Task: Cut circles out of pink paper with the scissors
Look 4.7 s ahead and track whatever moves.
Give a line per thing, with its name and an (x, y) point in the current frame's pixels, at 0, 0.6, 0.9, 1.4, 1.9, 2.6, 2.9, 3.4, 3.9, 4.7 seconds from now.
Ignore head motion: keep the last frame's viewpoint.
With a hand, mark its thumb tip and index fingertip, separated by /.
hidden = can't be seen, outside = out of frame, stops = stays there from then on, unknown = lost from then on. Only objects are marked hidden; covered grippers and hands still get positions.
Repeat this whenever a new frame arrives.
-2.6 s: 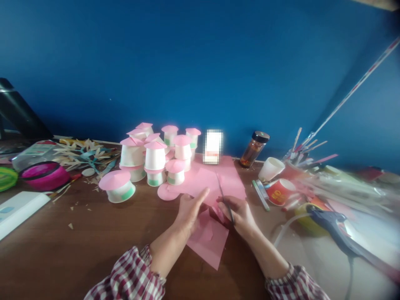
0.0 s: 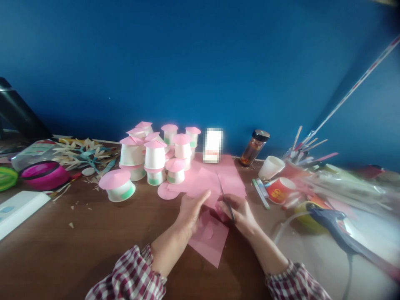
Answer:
right hand: (219, 203)/(218, 202) (219, 202)/(217, 204) (219, 202)/(218, 204) (219, 201)/(217, 203) (218, 202)/(217, 205) (219, 204)/(218, 206) (219, 203)/(219, 207) (219, 202)/(220, 209) stops

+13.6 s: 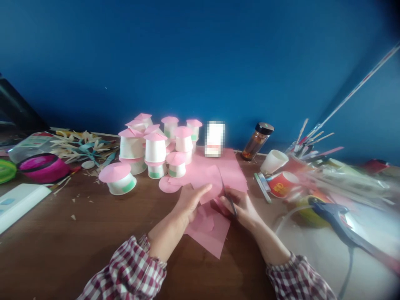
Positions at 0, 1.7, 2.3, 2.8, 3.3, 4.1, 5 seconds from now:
black-handled scissors: (227, 194) (236, 190) (239, 183) (227, 199) (222, 203) (232, 208) (232, 208)
small pink paper piece: (208, 180) (206, 184) (204, 180) (194, 170) (200, 178) (208, 191) (208, 191)
blue hot glue gun: (334, 214) (334, 214) (334, 214) (334, 214) (334, 214) (366, 224) (324, 216)
left hand: (211, 183)/(207, 186) (210, 183)/(202, 186) (205, 188)/(196, 187) (198, 174)/(192, 171) unknown
right hand: (220, 197)/(221, 202) (227, 188)/(234, 185) (237, 190)/(239, 188) (234, 207)/(232, 207) (226, 210)/(228, 204) (366, 238)/(372, 234) (342, 263)/(321, 244)

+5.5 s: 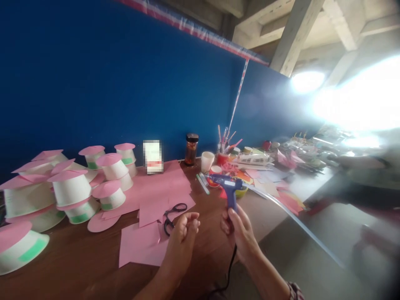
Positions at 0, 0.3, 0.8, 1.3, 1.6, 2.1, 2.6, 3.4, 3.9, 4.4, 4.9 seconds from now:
black-handled scissors: (169, 217) (169, 217) (169, 217) (169, 217) (169, 217) (167, 223) (178, 228) (189, 224) (196, 221) (185, 230) (184, 226)
small pink paper piece: (153, 211) (153, 211) (153, 211) (153, 211) (153, 211) (153, 211) (153, 211) (153, 211) (153, 211) (153, 211) (154, 202)
blue hot glue gun: (229, 187) (251, 181) (242, 183) stops
left hand: (196, 219)/(197, 215) (178, 218)/(179, 214) (176, 219)/(177, 216) (157, 212)/(157, 208) (135, 227)/(133, 224) (151, 212)/(137, 211) (146, 215)/(138, 209) (149, 217)/(144, 205) (147, 218)/(147, 209) (149, 221)/(152, 204) (150, 221)/(150, 201)
right hand: (231, 207)/(228, 208) (254, 191)/(252, 190) (248, 192)/(249, 185) (228, 191)/(225, 178) (183, 215)/(180, 215) (182, 210)/(179, 211) (189, 214)/(187, 211) unknown

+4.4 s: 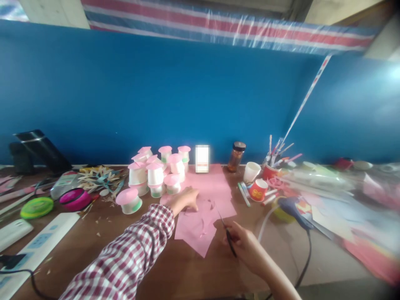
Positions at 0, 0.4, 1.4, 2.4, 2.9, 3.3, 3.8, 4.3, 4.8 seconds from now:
black-handled scissors: (227, 232) (227, 229) (231, 210) (214, 234) (217, 227) (221, 227) (221, 227) (223, 229) (225, 231)
small pink paper piece: (201, 198) (201, 198) (208, 208) (195, 207) (199, 203) (204, 204) stops
left hand: (196, 211)/(198, 199) (196, 212)/(197, 196) (210, 207)/(210, 209) (199, 200)/(195, 202) (204, 205)/(201, 209) (210, 209)/(209, 213) stops
right hand: (227, 238)/(221, 228) (225, 236)/(220, 225) (222, 210)/(226, 203) (209, 240)/(206, 234) (211, 229)/(209, 227) (215, 227)/(213, 228) (215, 229)/(212, 226) (215, 232)/(213, 226) (217, 233)/(214, 229)

